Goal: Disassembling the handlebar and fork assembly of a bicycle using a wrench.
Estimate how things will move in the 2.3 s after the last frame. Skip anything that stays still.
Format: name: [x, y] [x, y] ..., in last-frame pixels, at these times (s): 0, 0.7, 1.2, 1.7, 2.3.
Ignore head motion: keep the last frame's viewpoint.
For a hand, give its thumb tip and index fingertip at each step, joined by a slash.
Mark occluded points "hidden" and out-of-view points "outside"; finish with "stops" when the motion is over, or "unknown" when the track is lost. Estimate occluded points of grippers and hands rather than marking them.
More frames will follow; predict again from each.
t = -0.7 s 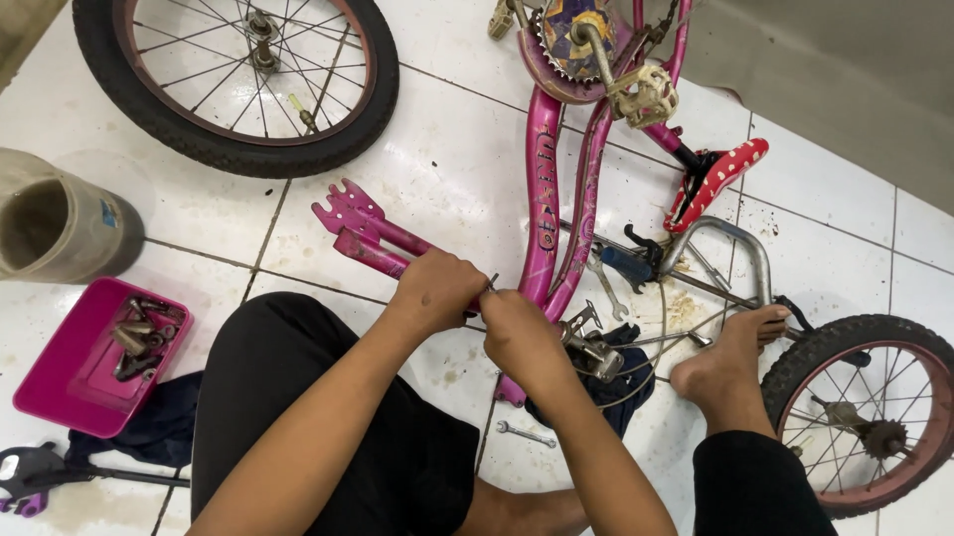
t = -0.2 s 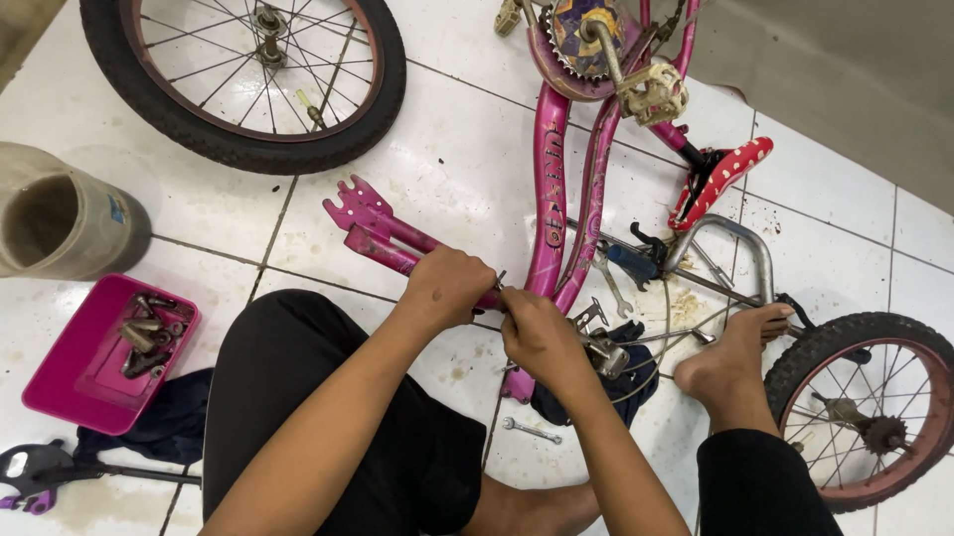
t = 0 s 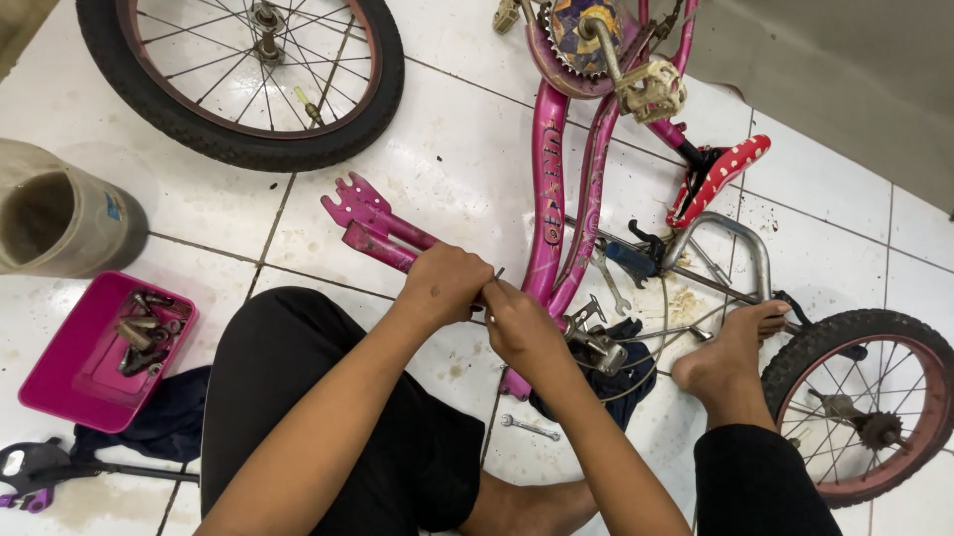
small metal wrench: [496, 278] [506, 293] [505, 298] [509, 300] [513, 302]
right hand: [492, 314]/[483, 303] [502, 299]/[491, 294] [502, 316]/[506, 309] [508, 311]/[508, 304] [507, 310]/[514, 313]

